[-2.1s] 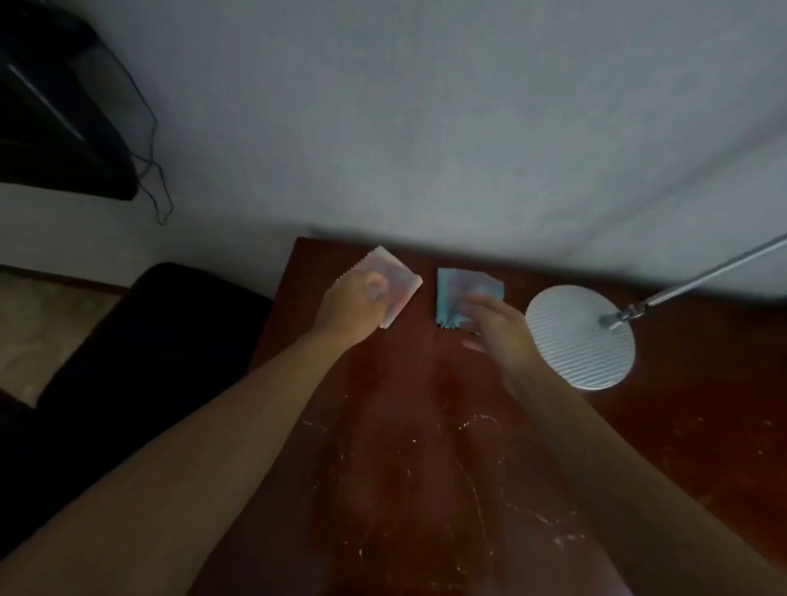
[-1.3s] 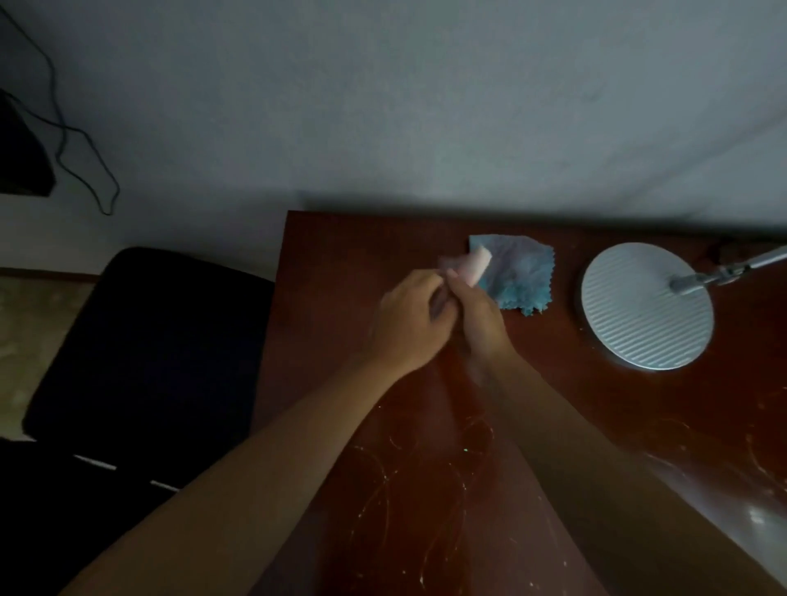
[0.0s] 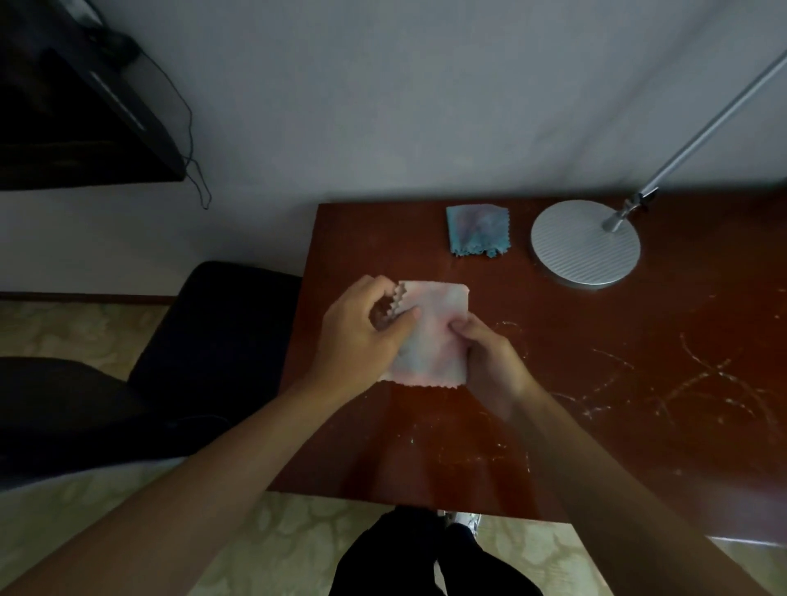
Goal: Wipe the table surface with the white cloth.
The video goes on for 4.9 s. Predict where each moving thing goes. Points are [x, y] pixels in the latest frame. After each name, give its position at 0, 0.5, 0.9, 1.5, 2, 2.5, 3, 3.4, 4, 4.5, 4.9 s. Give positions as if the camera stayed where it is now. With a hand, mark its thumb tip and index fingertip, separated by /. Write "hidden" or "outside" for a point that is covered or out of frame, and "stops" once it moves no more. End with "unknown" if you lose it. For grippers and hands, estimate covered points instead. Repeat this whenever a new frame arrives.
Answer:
white cloth with zigzag edges: [427, 333] [397, 325] [366, 315] [345, 350] [324, 366] [321, 374] [334, 355] [336, 305] [352, 292] [390, 305] [381, 329]
left hand: [414, 309]/[397, 314] [352, 337]/[347, 335] [304, 369]/[290, 350] [287, 370]/[284, 358] [278, 370]/[284, 362] [283, 370]/[287, 364] [286, 370]/[283, 363] [287, 369]/[283, 363] [295, 371]/[283, 366] [297, 373]/[282, 366] [287, 386]/[278, 374]
right hand: [449, 322]/[431, 314] [404, 308]/[401, 305] [350, 341]/[359, 320] [326, 370]/[322, 343] [310, 386]/[302, 358] [304, 398]/[297, 365] [312, 373]/[309, 343] [317, 319]/[313, 294] [331, 309]/[328, 284] [371, 323]/[367, 296] [359, 344]/[356, 320]

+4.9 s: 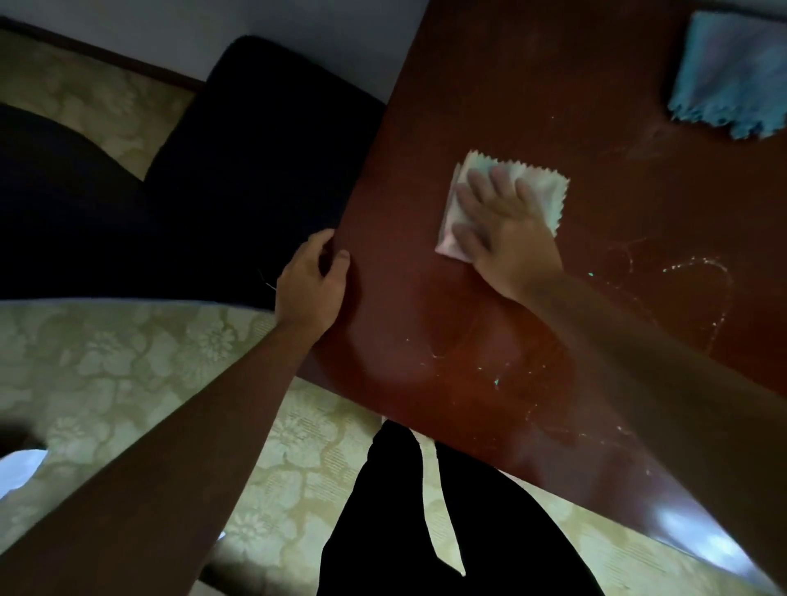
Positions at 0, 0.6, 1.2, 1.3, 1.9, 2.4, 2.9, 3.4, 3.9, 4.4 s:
white cloth with zigzag edges: [503, 210] [364, 312] [374, 366] [411, 339] [461, 345] [483, 391] [464, 389] outside [671, 294] [618, 324]
left hand: [343, 251]/[332, 229] [262, 263]/[322, 271] [336, 290]/[328, 273] [337, 293]/[324, 273] [409, 324]/[412, 286] [433, 338]/[439, 296] [425, 331]/[431, 289] [474, 328]/[474, 285] [488, 320]/[479, 280] [466, 319]/[450, 279]
right hand: [463, 224]/[467, 183] [326, 328]/[328, 286] [333, 382]/[338, 341] [368, 345]/[379, 303] [409, 348]/[442, 304] [434, 390]/[461, 346] [422, 389]/[434, 347] [782, 257]/outside [635, 320]/[638, 273] [564, 352]/[574, 309]

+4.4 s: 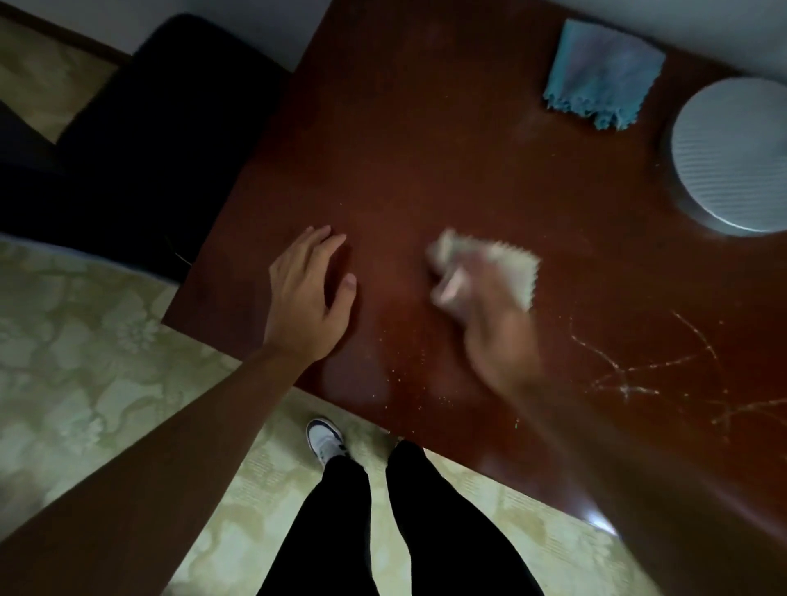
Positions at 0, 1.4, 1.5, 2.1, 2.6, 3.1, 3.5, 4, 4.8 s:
white cloth with zigzag edges: [484, 279] [360, 369] [361, 409] [452, 358] [521, 381] [574, 390] [520, 407] [621, 357] [580, 330]
left hand: [349, 273]/[339, 237] [278, 317]/[280, 288] [298, 319]/[305, 294] [347, 328]/[351, 301] [429, 327]/[431, 299] [464, 334]/[470, 302] [458, 346]/[456, 302] [460, 341]/[443, 303] [455, 343]/[445, 312]
right hand: [436, 304]/[450, 266] [336, 383]/[320, 357] [346, 420]/[327, 403] [431, 371]/[418, 333] [470, 404]/[474, 372] [542, 396]/[530, 368] [490, 425]/[481, 388] [593, 361]/[585, 332] [555, 330]/[545, 301]

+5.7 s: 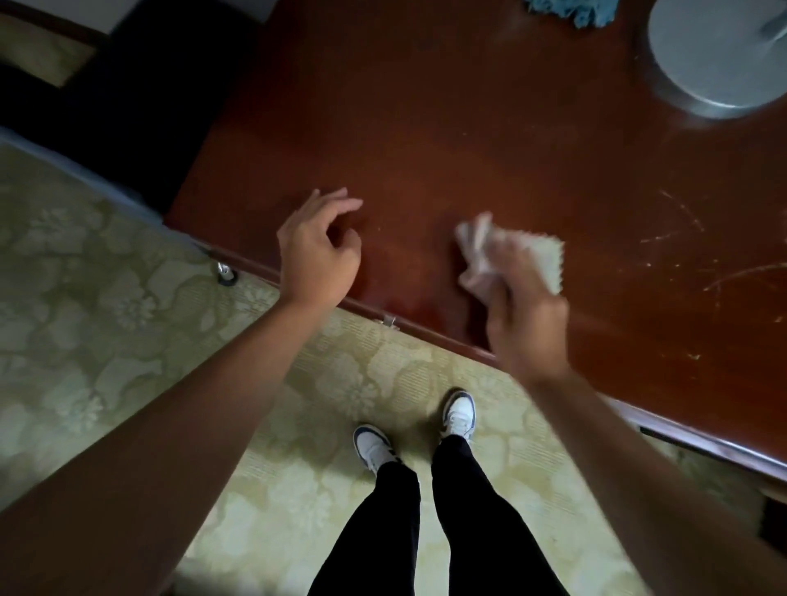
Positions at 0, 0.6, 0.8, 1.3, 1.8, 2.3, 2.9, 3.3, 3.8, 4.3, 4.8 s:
white cloth with zigzag edges: [510, 264] [434, 308] [471, 262] [389, 299] [397, 277] [488, 292] [577, 258] [559, 264] [529, 301] [612, 147] [550, 92]
left hand: [348, 231]/[357, 200] [357, 240]/[349, 205] [350, 243]/[346, 207] [318, 242]/[330, 208] [334, 240]/[334, 210] [407, 237]/[402, 248] [479, 271]/[475, 246] [476, 268]/[474, 246] [471, 259]/[473, 238] [490, 200]/[480, 162] [445, 158]/[423, 133]
right hand: [488, 281]/[481, 250] [409, 330]/[405, 292] [445, 272]/[435, 250] [378, 321]/[348, 299] [378, 299]/[354, 285] [457, 312]/[441, 292] [541, 269]/[536, 243] [524, 278]/[524, 251] [501, 314]/[495, 286] [573, 143]/[602, 110] [521, 90]/[517, 68]

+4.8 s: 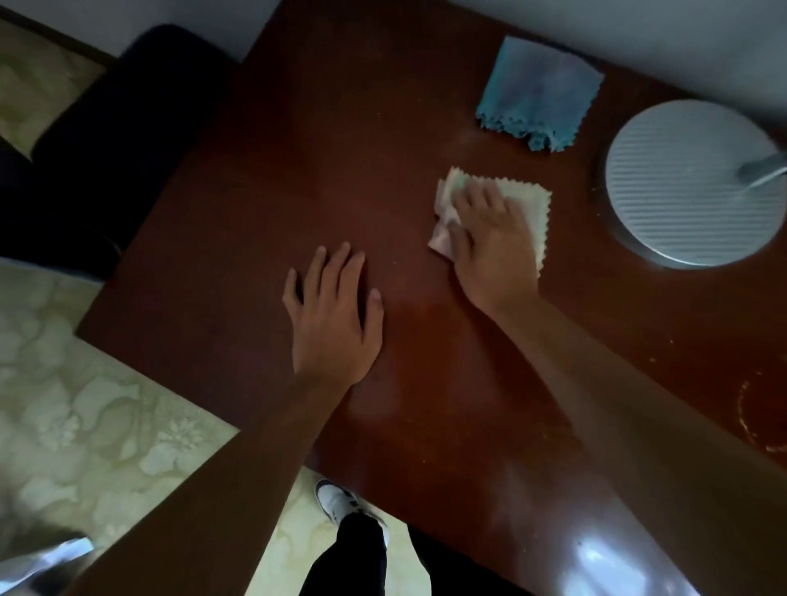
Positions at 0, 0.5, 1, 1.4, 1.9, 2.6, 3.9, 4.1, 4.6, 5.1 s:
white cloth with zigzag edges: [492, 222] [481, 160] [432, 105] [417, 148] [404, 161] [393, 352] [432, 388] [443, 264] [431, 264] [426, 263]
folded blue cloth: [540, 93] [539, 88] [520, 69] stops
left hand: [369, 289]/[353, 255] [357, 209]/[337, 178] [352, 202]/[331, 181] [332, 202]/[321, 173] [333, 196]/[324, 178] [301, 297]/[306, 264] [319, 372]/[326, 334] [325, 359]/[329, 320] stops
right hand: [459, 221]/[460, 191] [451, 144]/[454, 124] [401, 99]/[403, 83] [390, 157]/[385, 131] [374, 172]/[362, 148] [366, 370]/[346, 340] [395, 387]/[401, 347] [408, 253]/[419, 224] [394, 258]/[407, 234] [392, 252]/[406, 228]

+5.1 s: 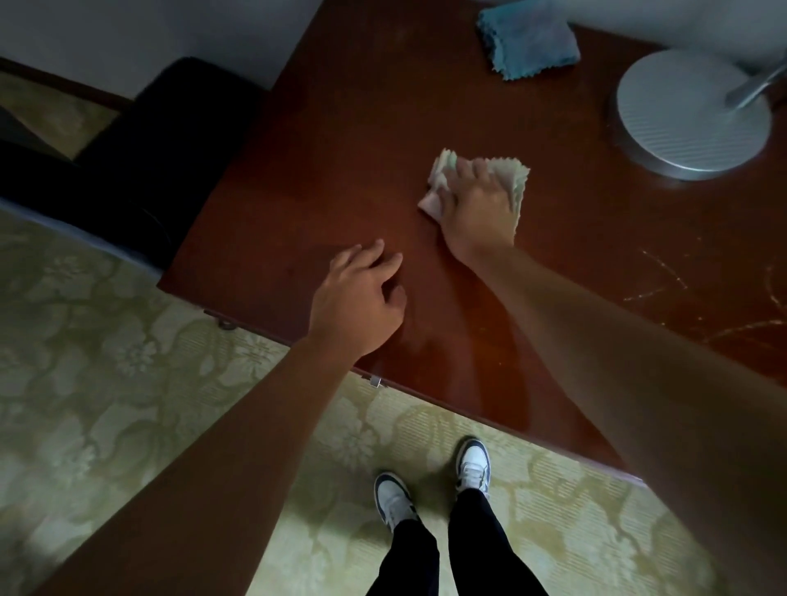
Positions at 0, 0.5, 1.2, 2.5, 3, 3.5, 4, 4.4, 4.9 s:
white cloth with zigzag edges: [475, 195] [539, 405] [641, 392] [673, 305] [635, 295] [637, 238] [678, 430] [611, 402] [683, 364]
left hand: [397, 287]/[396, 250] [442, 313]/[451, 276] [568, 283]/[556, 251] [575, 285]/[552, 255] [576, 284]/[551, 254] [569, 280]/[554, 254] [578, 284]/[560, 264] [580, 299]/[566, 270] [648, 324]/[648, 290]
right hand: [446, 186]/[453, 169] [505, 402]/[500, 372] [611, 388]/[598, 357] [655, 312]/[641, 282] [617, 306]/[601, 279] [604, 241]/[601, 209] [644, 428]/[650, 384] [574, 392]/[584, 358] [648, 355]/[656, 317]

